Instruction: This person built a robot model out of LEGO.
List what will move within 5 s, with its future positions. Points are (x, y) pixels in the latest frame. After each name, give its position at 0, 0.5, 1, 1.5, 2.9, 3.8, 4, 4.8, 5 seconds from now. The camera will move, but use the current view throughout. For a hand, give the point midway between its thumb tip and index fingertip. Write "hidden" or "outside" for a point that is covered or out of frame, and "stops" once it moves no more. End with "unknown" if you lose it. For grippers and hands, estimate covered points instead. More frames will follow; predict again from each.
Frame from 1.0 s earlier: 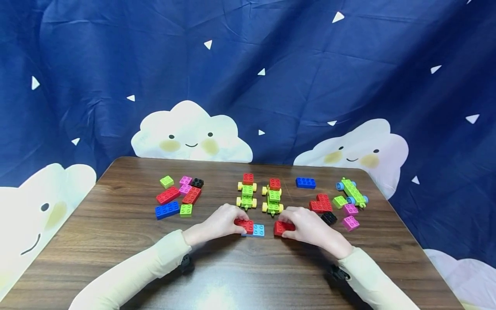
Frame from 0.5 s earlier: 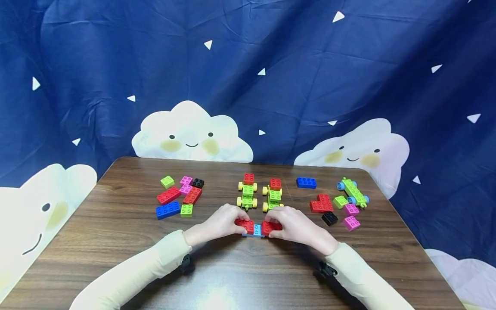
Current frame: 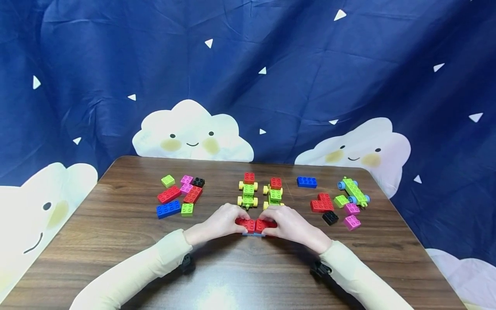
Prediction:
left hand: (254, 227) (254, 226) (254, 227) (245, 225) (240, 225) stops

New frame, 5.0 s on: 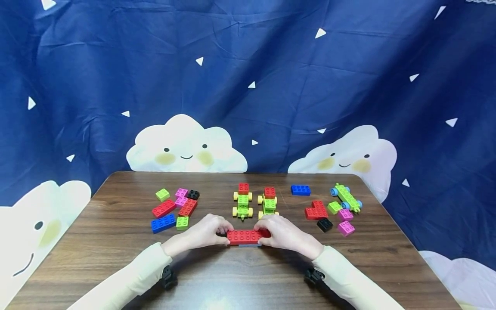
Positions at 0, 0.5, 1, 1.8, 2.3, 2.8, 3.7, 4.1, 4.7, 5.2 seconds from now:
red 2x4 brick: (239, 237) (239, 236) (239, 236) (239, 237) (239, 237) (240, 236) (245, 194) (246, 188) stops
red 2x4 brick: (260, 236) (261, 235) (261, 236) (262, 236) (261, 236) (262, 235) (272, 195) (268, 188) (264, 187) (263, 188)
light blue flat plate: (250, 245) (250, 246) (249, 246) (250, 246) (250, 246) (251, 245) (260, 204) (256, 196) stops
green car base with yellow wheels: (243, 202) (243, 202) (243, 202) (243, 202) (243, 203) (239, 205) (238, 212) stops
left hand: (237, 237) (236, 237) (238, 223) (246, 185) (249, 188) (245, 190) (241, 195) (241, 196) (241, 195) (241, 189)
right hand: (262, 237) (262, 236) (262, 237) (262, 236) (262, 237) (263, 236) (275, 196) (269, 188) (265, 187) (264, 189)

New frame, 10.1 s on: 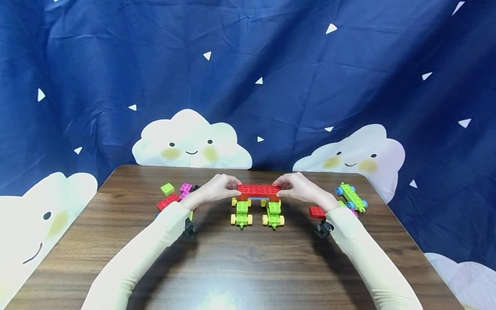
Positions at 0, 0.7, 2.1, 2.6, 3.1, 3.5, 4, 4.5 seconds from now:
black 2x2 brick: (195, 188) (195, 188) hidden (207, 189) (205, 189) (212, 188) (216, 183) (229, 183)
left hand: (246, 190) (246, 190) (209, 186) (215, 187) (211, 190) (217, 187) (224, 184) (236, 184)

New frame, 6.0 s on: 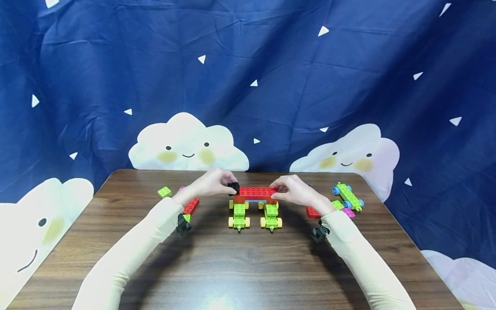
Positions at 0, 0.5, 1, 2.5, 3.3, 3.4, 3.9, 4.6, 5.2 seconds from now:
black 2x2 brick: hidden hidden hidden (325, 224) (325, 224) (325, 224) (322, 224) (320, 225) (300, 207)
right hand: (276, 193) (276, 193) (276, 193) (297, 189) (330, 216) (330, 219) (328, 223) (326, 226) (305, 207)

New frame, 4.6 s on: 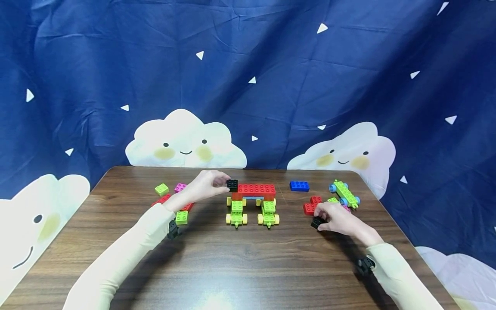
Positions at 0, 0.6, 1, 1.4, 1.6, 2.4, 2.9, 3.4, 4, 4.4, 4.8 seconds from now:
black 2x2 brick: (317, 222) (297, 204) (285, 190) (280, 187) (280, 186) (276, 187) stops
right hand: (322, 222) (302, 203) (290, 190) (286, 187) (285, 186) (281, 186) stops

